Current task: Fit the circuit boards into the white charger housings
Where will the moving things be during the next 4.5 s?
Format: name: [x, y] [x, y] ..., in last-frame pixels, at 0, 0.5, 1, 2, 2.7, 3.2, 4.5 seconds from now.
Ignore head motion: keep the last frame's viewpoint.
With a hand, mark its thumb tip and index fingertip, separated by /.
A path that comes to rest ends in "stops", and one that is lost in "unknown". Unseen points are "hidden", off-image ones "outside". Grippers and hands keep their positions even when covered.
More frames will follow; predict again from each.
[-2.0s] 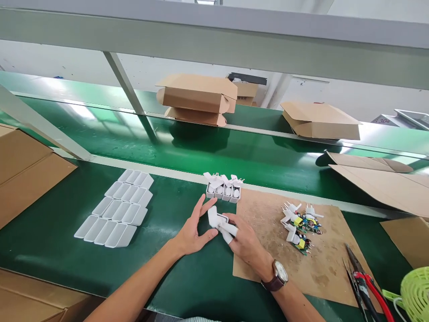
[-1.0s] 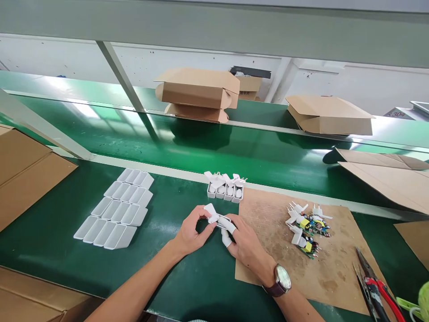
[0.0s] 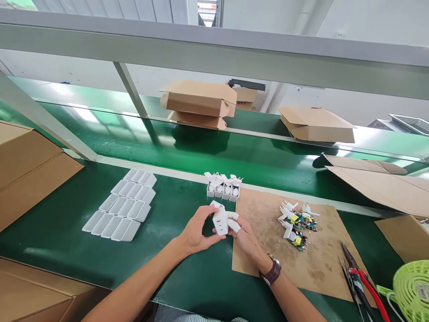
white charger with plug cap: [221, 221] [216, 223] [213, 218] [217, 220] [207, 212] [200, 186] [211, 152]
row of assembled white chargers: [223, 188] [223, 188] [223, 188] [223, 188] [223, 188] [223, 188] [227, 157]
left hand: [222, 236]/[217, 209] [223, 234]/[217, 210] [225, 239]/[215, 203] [223, 233]/[217, 208] [212, 218]/[205, 194] [201, 191]/[192, 169] [214, 162]/[203, 147]
right hand: [226, 218]/[217, 214] [225, 218]/[213, 217] [226, 220]/[220, 212] [226, 215]/[218, 214] [234, 214]/[224, 215] [242, 206]/[240, 200] [234, 169]/[236, 159]

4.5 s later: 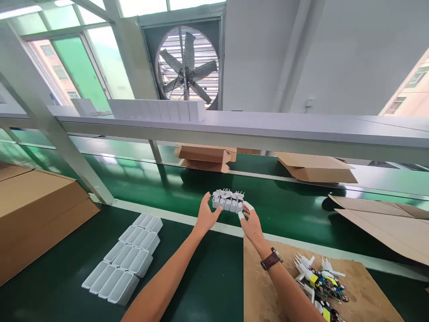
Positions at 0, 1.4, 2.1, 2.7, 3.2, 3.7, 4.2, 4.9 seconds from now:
white charger with plug cap: [217, 199] [152, 196] stops
row of assembled white chargers: [231, 202] [167, 200] stops
row of empty white housings: [111, 283] [109, 290] [181, 232] [174, 231] stops
row of empty white housings: [128, 258] [128, 258] [128, 258] [128, 258] [128, 258] [133, 261] [168, 256] [172, 248]
left hand: [219, 206]/[209, 192] [119, 296]/[89, 270] [188, 237]/[177, 217] [179, 235]/[162, 218] [143, 263]/[116, 243] [143, 266]/[118, 248] [175, 265]/[162, 241] [159, 240]/[143, 228]
right hand: [239, 213]/[241, 202] [241, 262]/[235, 255] [247, 268]/[240, 259] [245, 266]/[240, 263] [243, 266]/[236, 258] [242, 265]/[235, 259] [242, 265]/[235, 257] [244, 269]/[234, 257]

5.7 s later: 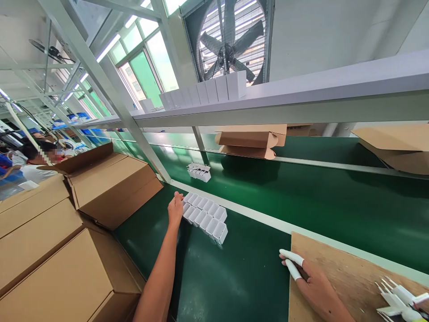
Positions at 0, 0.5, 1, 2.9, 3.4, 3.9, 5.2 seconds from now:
white charger housing: hidden hidden hidden [270, 246] [269, 251] [262, 241] [266, 254]
circuit board with plug cap: hidden hidden hidden hidden outside [285, 275] [281, 260]
left hand: [175, 191]/[184, 195] [206, 207]/[203, 200] [228, 230]/[225, 206] unknown
right hand: [289, 266]/[278, 252] [291, 266]/[277, 251] [290, 263]/[277, 252] [357, 288]/[343, 263] outside/[426, 292] [304, 252]/[295, 236] [291, 277]/[291, 252]

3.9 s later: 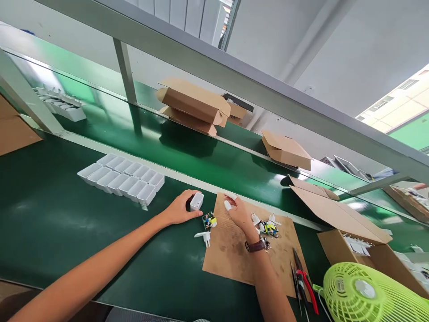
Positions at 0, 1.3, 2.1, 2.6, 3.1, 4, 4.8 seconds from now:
white charger housing: [196, 201] [199, 210] [200, 211] [201, 211] [203, 215] [203, 206] [198, 212]
circuit board with plug cap: [209, 222] [212, 211] [210, 214] [210, 213] [208, 214] [204, 208] hidden
left hand: [201, 212]/[201, 195] [199, 217]/[204, 197] [200, 217]/[205, 198] [202, 217]/[206, 197] [200, 223]/[207, 202] [199, 214]/[197, 188] [199, 215]/[200, 194]
right hand: [225, 204]/[220, 195] [215, 221]/[221, 203] [212, 224]/[214, 205] [212, 223]/[217, 203] [208, 226]/[214, 205] [208, 220]/[201, 210] [206, 221]/[201, 210]

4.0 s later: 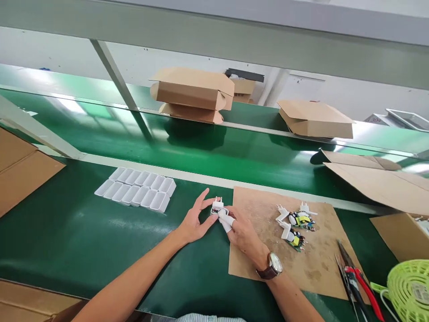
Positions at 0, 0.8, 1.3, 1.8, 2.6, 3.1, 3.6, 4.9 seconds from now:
white charger housing: [218, 207] [214, 214] [208, 210] [212, 207] [221, 217] [217, 210] [217, 203] [231, 194]
left hand: [214, 216]/[207, 189] [215, 217]/[212, 195] [211, 212]/[209, 197] [215, 213]/[210, 192] [223, 227]/[215, 201] [217, 216]/[214, 198] [219, 208]/[218, 190] [191, 194]/[188, 183]
right hand: [226, 221]/[216, 212] [224, 222]/[216, 211] [217, 225]/[217, 219] [219, 223]/[218, 217] [226, 211]/[215, 211] [230, 215]/[224, 206] [243, 208]/[237, 204] [242, 208]/[236, 204]

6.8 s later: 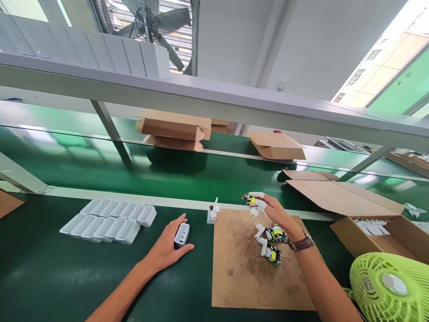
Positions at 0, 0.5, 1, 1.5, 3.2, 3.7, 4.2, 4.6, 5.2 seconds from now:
white charger housing: [182, 234] [183, 234] [182, 234] [190, 242] [188, 245] [189, 242] [191, 239] [195, 243] [194, 243]
circuit board with plug cap: [251, 201] [224, 239] [205, 241] [201, 240] [203, 246] [199, 242] [194, 238] hidden hidden
left hand: [188, 242]/[185, 215] [189, 244]/[184, 216] [186, 249]/[183, 217] [194, 250]/[194, 224] [190, 250]/[196, 231] unknown
right hand: [252, 200]/[245, 197] [231, 238]/[226, 226] [220, 246]/[214, 227] [213, 253]/[206, 233] [201, 263]/[199, 248] [197, 254]/[204, 243] unknown

